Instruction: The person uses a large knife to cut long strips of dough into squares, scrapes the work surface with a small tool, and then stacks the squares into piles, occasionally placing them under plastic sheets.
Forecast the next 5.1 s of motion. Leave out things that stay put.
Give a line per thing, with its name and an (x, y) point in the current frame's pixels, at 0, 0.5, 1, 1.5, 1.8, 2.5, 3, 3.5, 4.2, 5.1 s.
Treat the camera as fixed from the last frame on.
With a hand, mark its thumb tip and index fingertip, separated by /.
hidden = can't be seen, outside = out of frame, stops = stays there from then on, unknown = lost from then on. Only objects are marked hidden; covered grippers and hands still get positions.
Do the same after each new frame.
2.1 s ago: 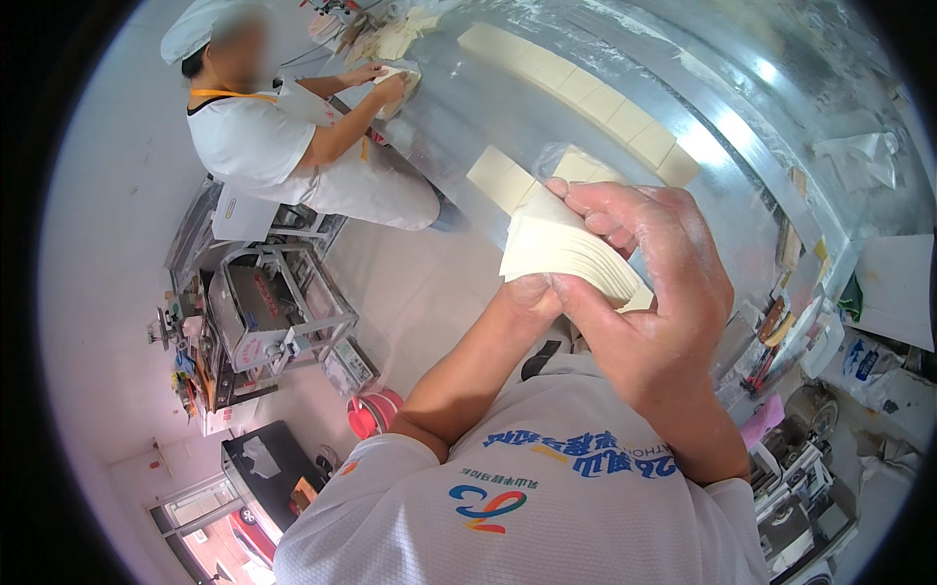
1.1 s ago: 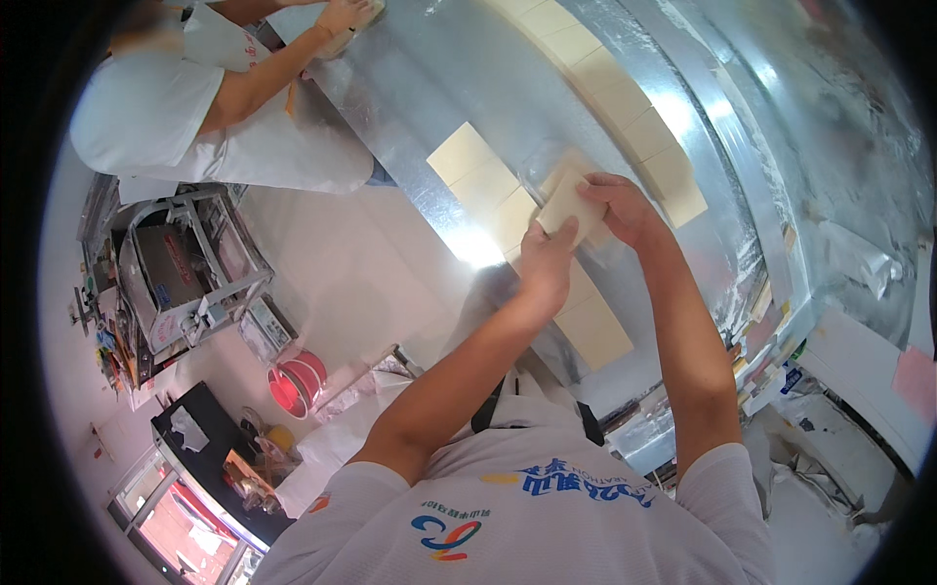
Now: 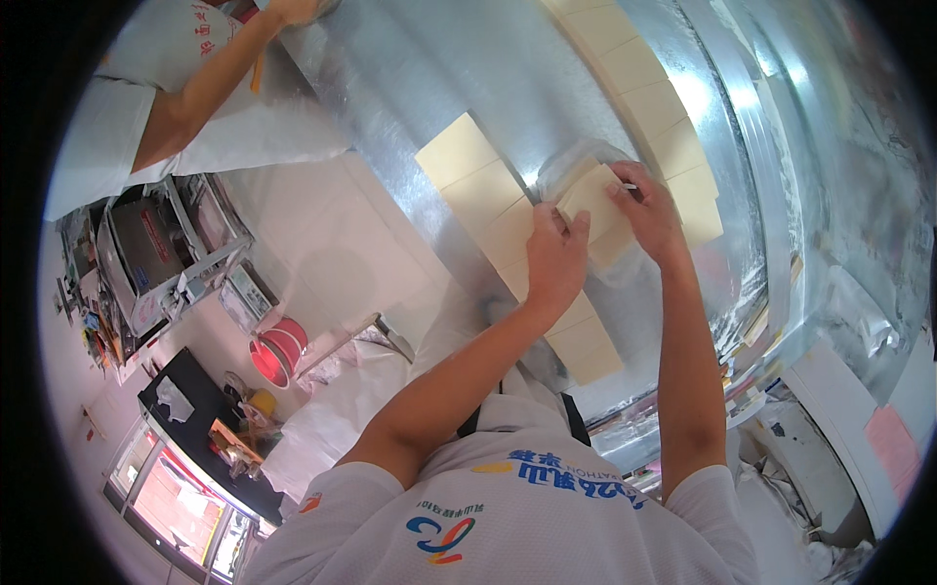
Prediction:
second stack of square dough wrappers: (611, 241) (611, 241) (611, 241) (611, 241) (611, 241) (611, 241) (611, 241) (579, 269) (610, 240) (620, 242)
left hand: (584, 215)/(563, 215) (579, 208)/(564, 215) (566, 164)/(551, 156) (548, 155)/(540, 150) (556, 163)/(544, 161) (550, 167)/(541, 170) (548, 208)/(542, 194) (544, 240)/(593, 239) (609, 241)/(622, 238) (593, 237)/(594, 267)
right hand: (611, 186)/(606, 174) (609, 178)/(604, 165) (611, 184)/(607, 170) (608, 189)/(607, 173) (604, 183)/(603, 167) (609, 189)/(614, 174) (616, 237)/(625, 219) (643, 291)/(658, 255) (643, 223)/(629, 218) (631, 222)/(637, 216)

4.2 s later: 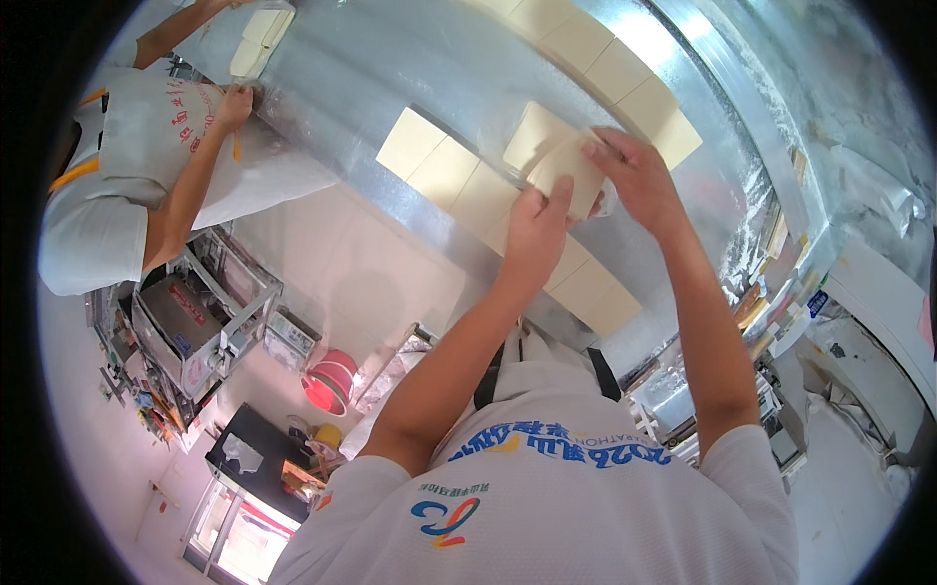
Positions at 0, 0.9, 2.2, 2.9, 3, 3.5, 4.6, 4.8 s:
stack of square dough wrappers: (536, 137) (536, 137) hidden (554, 95) (605, 109) (752, 203) (743, 193) (743, 193)
second stack of square dough wrappers: (570, 175) (583, 181) hidden (571, 115) (628, 135) (764, 231) stops
clear plastic bag: (556, 158) (560, 157) (572, 169) (566, 89) (625, 107) (761, 213) (752, 205) (752, 205)
left hand: (564, 175)/(582, 170) (562, 182)/(574, 212) (599, 138)/(596, 163) (657, 52)/(645, 65) (736, 72)/(725, 84) (813, 220)/(808, 224) (483, 201)/(484, 199) (452, 180)/(456, 181)
right hand: (590, 147)/(581, 149) (595, 156)/(601, 149) (566, 209)/(572, 171) (663, 315)/(653, 306) (662, 320)/(653, 312) (671, 364)/(666, 353) (780, 134)/(776, 134) (840, 149)/(837, 151)

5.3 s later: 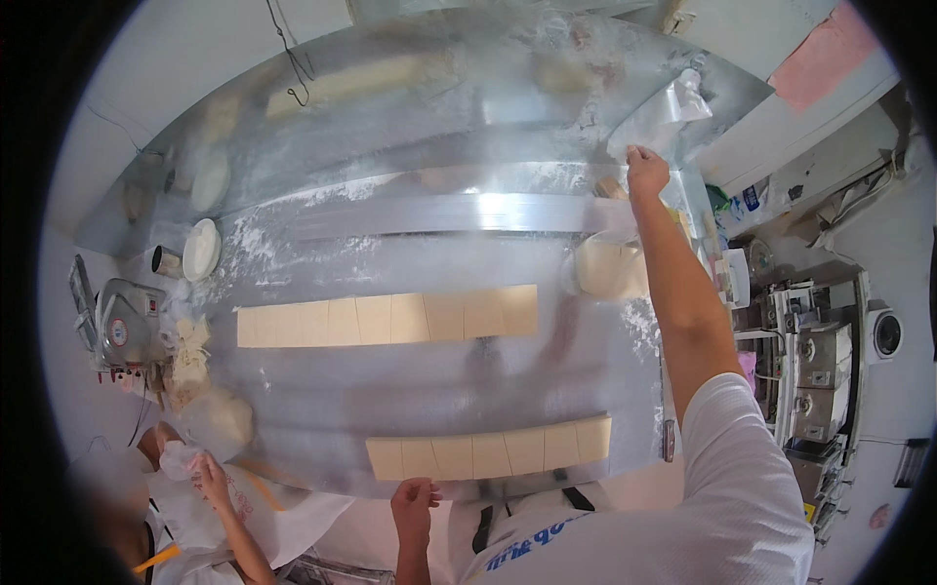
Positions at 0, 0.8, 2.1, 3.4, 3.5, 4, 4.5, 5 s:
second clear plastic bag: (635, 146) (648, 255) (555, 484) (527, 494) (524, 495) (552, 489) (533, 467) (558, 478)
left hand: (426, 483)/(429, 482) (480, 475)/(477, 471) (549, 507)/(554, 500) (496, 510)/(502, 510) (485, 505)/(485, 503) (544, 505)/(546, 494) (495, 483)/(502, 477) (483, 481)/(488, 481)
right hand: (627, 148)/(630, 152) (648, 210)/(666, 214) (594, 473)/(579, 473) (552, 482)/(549, 477) (553, 486)/(549, 480) (554, 500)/(555, 489) (576, 465)/(577, 459) (613, 466)/(588, 447)

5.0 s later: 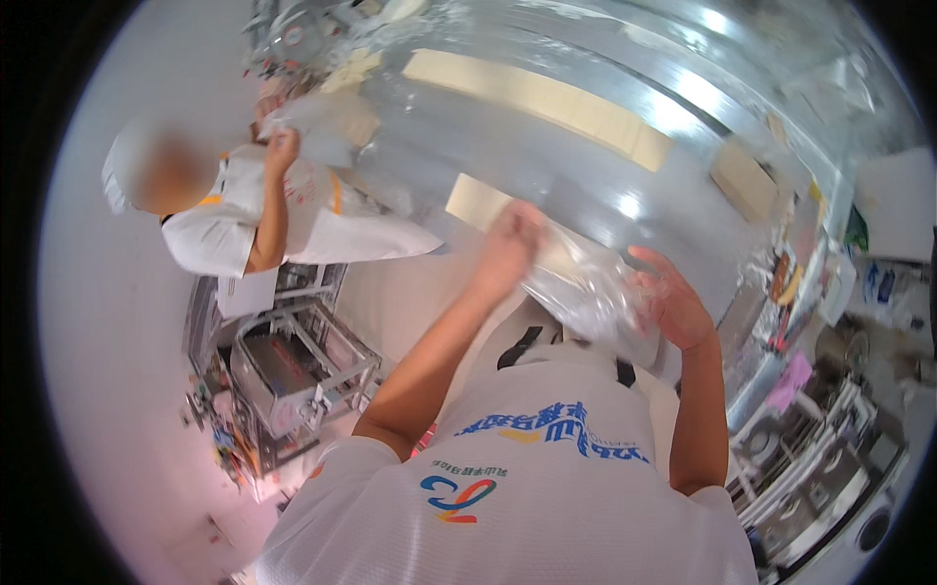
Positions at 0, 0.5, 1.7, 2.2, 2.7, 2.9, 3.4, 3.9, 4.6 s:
second clear plastic bag: (589, 290) (464, 227) (280, 343) (277, 298) (279, 224) (291, 189) (319, 127) stops
third stack of square dough wrappers: (417, 64) (417, 64) (417, 64) (417, 64) (417, 64) (417, 64) (417, 64) (433, 73) (358, 179)
left hand: (531, 221)/(535, 223) (422, 209)/(413, 200) (275, 360)/(275, 365) (267, 296)/(274, 297) (271, 216)/(277, 222) (285, 177)/(289, 185) (317, 122)/(317, 126) (294, 197)/(295, 203) (355, 189)/(366, 192)
right hand: (644, 291)/(634, 262) (540, 213)/(528, 188) (294, 318)/(295, 311) (295, 272)/(297, 261) (300, 212)/(312, 216) (315, 176)/(328, 181) (367, 117)/(378, 115) (433, 57)/(445, 56) (368, 162)/(375, 163)

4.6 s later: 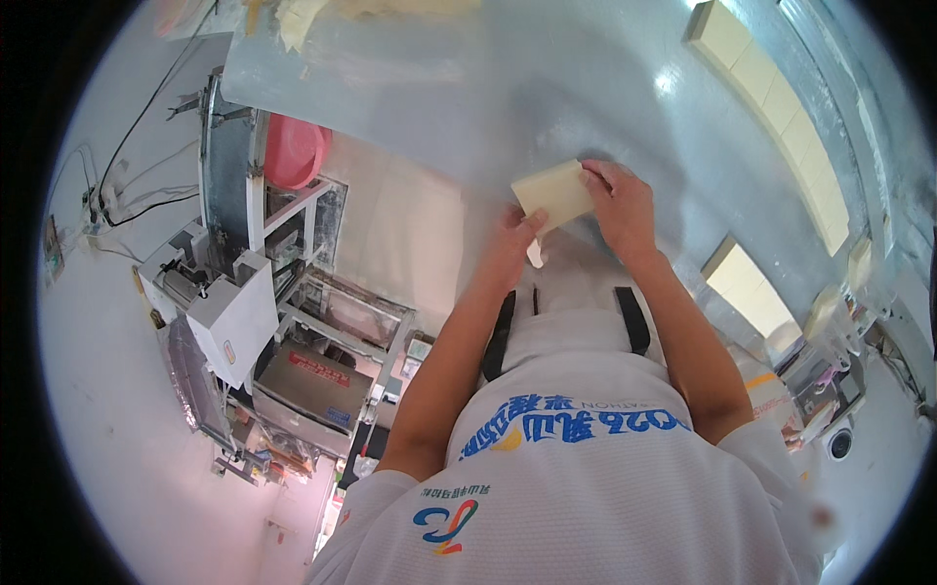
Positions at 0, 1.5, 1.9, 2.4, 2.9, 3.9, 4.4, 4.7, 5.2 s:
third stack of square dough wrappers: (555, 195) (773, 259) (803, 326) (820, 417) (827, 453) (744, 243) (662, 402) (739, 488) outside
left hand: (544, 210)/(542, 201) (774, 266)/(750, 206) (794, 312)/(783, 248) (798, 371)/(819, 293) (758, 411)/(835, 321) (564, 228)/(557, 217) (712, 332)/(729, 296) (673, 460)/(735, 393) (707, 543)/(780, 528)
right hand: (590, 171)/(587, 163) (798, 259)/(761, 194) (798, 367)/(810, 292) (812, 471)/(852, 378) (777, 506)/(849, 441) (758, 249)/(765, 239) (664, 414)/(718, 346) (705, 503)/(789, 472) outside

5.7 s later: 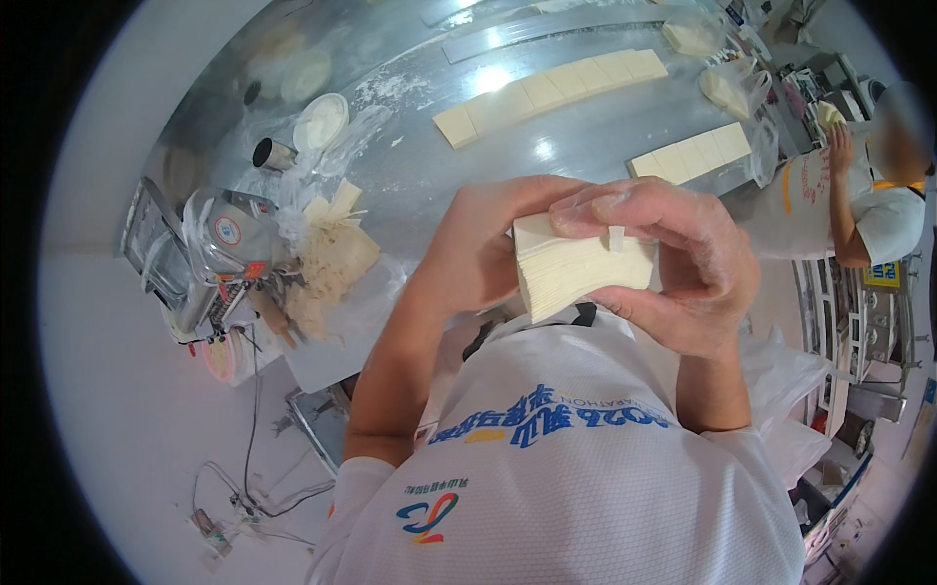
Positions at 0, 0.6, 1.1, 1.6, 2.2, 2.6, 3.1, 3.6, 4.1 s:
third stack of square dough wrappers: (581, 263) (585, 263) (669, 245) (710, 266) (717, 286) (719, 284) (707, 282) (682, 263) (667, 248)
left hand: (580, 266)/(598, 194) (585, 256)/(608, 195) (645, 248)/(675, 193) (688, 269)/(727, 222) (695, 296)/(727, 246) (713, 304)/(742, 255) (701, 293)/(733, 251) (680, 263)/(700, 226) (653, 255)/(670, 214)
right hand: (583, 291)/(601, 203) (590, 288)/(624, 207) (676, 285)/(737, 199) (714, 299)/(782, 232) (724, 324)/(808, 267) (728, 320)/(802, 308) (728, 322)/(795, 306) (730, 285)/(763, 248) (736, 243)/(748, 201)

